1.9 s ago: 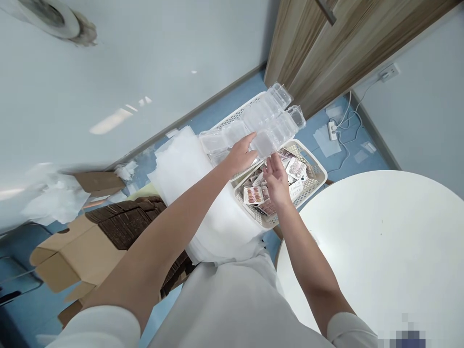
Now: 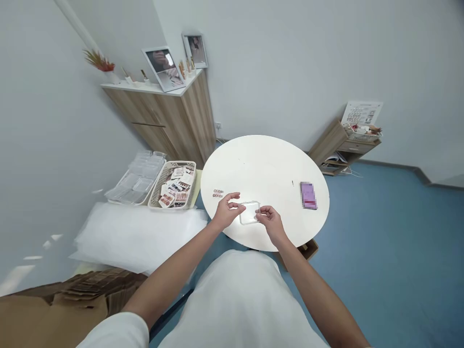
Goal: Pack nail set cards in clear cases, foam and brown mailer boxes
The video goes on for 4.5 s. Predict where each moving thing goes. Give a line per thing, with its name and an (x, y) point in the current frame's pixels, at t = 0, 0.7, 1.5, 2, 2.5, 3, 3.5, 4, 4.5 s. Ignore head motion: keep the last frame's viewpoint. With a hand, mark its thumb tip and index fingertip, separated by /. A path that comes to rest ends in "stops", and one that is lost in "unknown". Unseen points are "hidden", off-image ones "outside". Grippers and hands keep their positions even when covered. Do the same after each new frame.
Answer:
clear plastic hinged case: (249, 213) (275, 204) (274, 208) (270, 206) (269, 206) (271, 199) (272, 196) stops
left hand: (244, 208)/(240, 195) (273, 206)/(269, 204) (272, 207)/(268, 205) (270, 219)/(262, 194) (267, 218)/(264, 196) (267, 214)/(265, 189) (267, 211)/(266, 186) stops
right hand: (258, 214)/(261, 211) (278, 212)/(280, 205) (281, 212)/(279, 203) (275, 218)/(275, 202) (274, 219)/(273, 203) (276, 216)/(274, 196) (277, 214)/(275, 193) (279, 212)/(279, 195) (275, 209)/(276, 194)

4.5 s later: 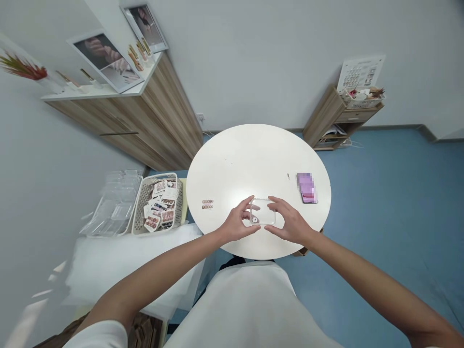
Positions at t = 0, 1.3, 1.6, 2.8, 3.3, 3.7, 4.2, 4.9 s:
card of pink-brown press-on nails: (207, 204) (207, 204) (207, 204) (207, 204) (206, 203) (205, 203) (208, 203) (249, 214)
left hand: (260, 228)/(255, 196) (260, 220)/(256, 198) (258, 230)/(256, 209) (210, 212)/(205, 200) (205, 209)/(204, 197) (206, 207)/(205, 197) (211, 209)/(207, 198) (246, 221)/(245, 205)
right hand: (268, 227)/(267, 208) (268, 211)/(266, 201) (268, 201)/(266, 208) (220, 209)/(219, 200) (211, 210)/(212, 198) (210, 209)/(212, 197) (212, 209)/(213, 196) (254, 221)/(256, 204)

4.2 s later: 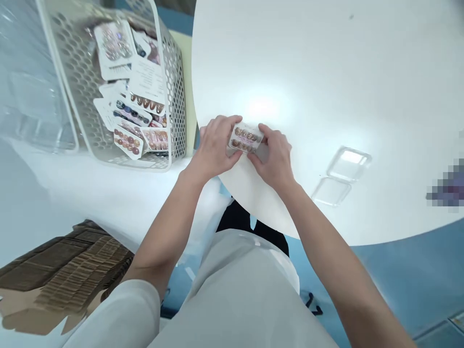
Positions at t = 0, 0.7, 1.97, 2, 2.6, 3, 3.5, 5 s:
clear plastic hinged case: (341, 178) (341, 178) (341, 178) (341, 178) (340, 177) (339, 189) (408, 232) outside
card of pink-brown press-on nails: (246, 139) (335, 203) (329, 188) (329, 188) (330, 187) (329, 196) (388, 236) outside
left hand: (248, 153)/(244, 122) (319, 210)/(339, 185) (313, 198)/(330, 174) (313, 199)/(330, 174) (312, 195)/(310, 173) (319, 201)/(322, 186) (381, 249)/(371, 214) outside
right hand: (251, 153)/(261, 123) (333, 213)/(363, 189) (328, 201)/(341, 180) (328, 201)/(341, 180) (341, 204)/(354, 179) (343, 210)/(347, 183) (431, 247)/(406, 216) unknown

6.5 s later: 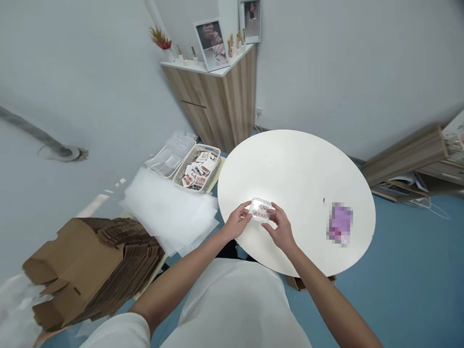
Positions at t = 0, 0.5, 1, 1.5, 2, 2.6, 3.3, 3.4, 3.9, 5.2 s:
clear plastic hinged case: (260, 211) (234, 197) (227, 185) (227, 181) stops
card of pink-brown press-on nails: (260, 212) (234, 197) (227, 185) (227, 181) stops
white foam sheet: (171, 208) (171, 208) (171, 208) (171, 208) (171, 208) (171, 208) (171, 208) (171, 208) (171, 208) (154, 204)
left hand: (253, 215)/(252, 202) (229, 206)/(228, 192) (222, 192)/(223, 181) (221, 188)/(223, 178) (222, 188)/(223, 178) (220, 197)/(213, 181) (167, 242)/(170, 228) (159, 248)/(163, 233) (157, 229)/(158, 218) (162, 203)/(170, 207)
right hand: (264, 224)/(266, 211) (238, 207)/(238, 197) (227, 195)/(230, 185) (229, 189)/(229, 182) (228, 191)/(231, 182) (229, 199)/(236, 184) (202, 222)/(201, 212) (196, 225)/(196, 215) (185, 219)/(183, 213) (168, 206)/(167, 200)

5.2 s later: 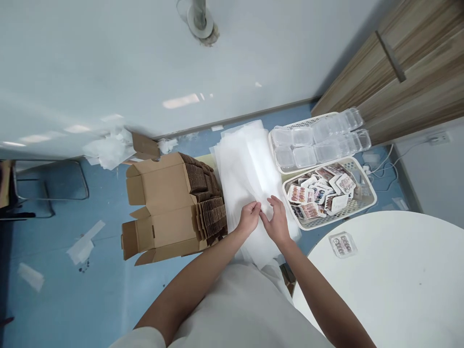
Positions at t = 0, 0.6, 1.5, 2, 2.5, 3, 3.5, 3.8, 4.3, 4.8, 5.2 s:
clear plastic hinged case: (343, 245) (343, 245) (343, 245) (343, 245) (343, 245) (343, 245) (343, 245) (343, 245) (343, 245) (349, 247) (370, 288)
card of pink-brown press-on nails: (343, 245) (343, 245) (343, 245) (343, 245) (343, 245) (343, 245) (343, 245) (343, 245) (343, 245) (347, 245) (366, 285)
white foam sheet: (250, 189) (252, 194) (291, 269) (345, 340) (360, 331) (345, 322) stops
left hand: (261, 203)/(263, 212) (262, 217)/(262, 207) (277, 258)/(272, 231) (331, 316)/(332, 293) (349, 321)/(360, 315) (336, 311)/(352, 304) (324, 325)/(340, 314) (324, 325)/(340, 313) (336, 280)/(344, 255) (327, 241)/(333, 228) (339, 270)/(350, 260)
right hand: (264, 212)/(266, 200) (284, 202)/(280, 193) (355, 347)/(357, 334) outside outside outside outside/(351, 345) outside/(351, 346) (350, 326)/(360, 318) (338, 263)/(347, 253) (349, 298)/(363, 287)

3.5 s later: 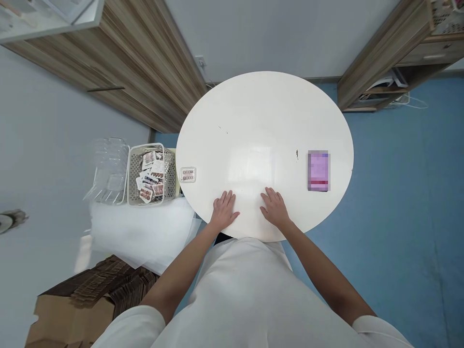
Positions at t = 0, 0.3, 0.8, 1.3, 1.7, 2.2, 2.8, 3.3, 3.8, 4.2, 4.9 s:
clear plastic hinged case: (188, 175) (188, 175) (188, 175) (184, 175) (197, 178) (245, 199) (249, 203) (243, 213) (237, 223) stops
card of pink-brown press-on nails: (188, 175) (188, 175) (188, 175) (184, 175) (199, 179) (246, 199) (250, 203) (245, 212) (242, 219) stops
left hand: (238, 212)/(237, 196) (239, 212)/(236, 196) (202, 194)/(191, 180) (183, 187)/(183, 176) (196, 189)/(197, 177) (238, 212)/(242, 197) (241, 216)/(245, 201) (238, 221)/(243, 208) (234, 217)/(235, 219) (230, 217)/(236, 218) (233, 212)/(234, 214)
right hand: (263, 207)/(261, 196) (264, 207)/(261, 196) (232, 197)/(233, 186) (188, 189)/(194, 176) (204, 194)/(209, 178) (251, 214)/(254, 199) (256, 218)/(256, 202) (255, 224)/(255, 209) (261, 219)/(259, 220) (264, 224)/(258, 224) (259, 217)/(257, 219)

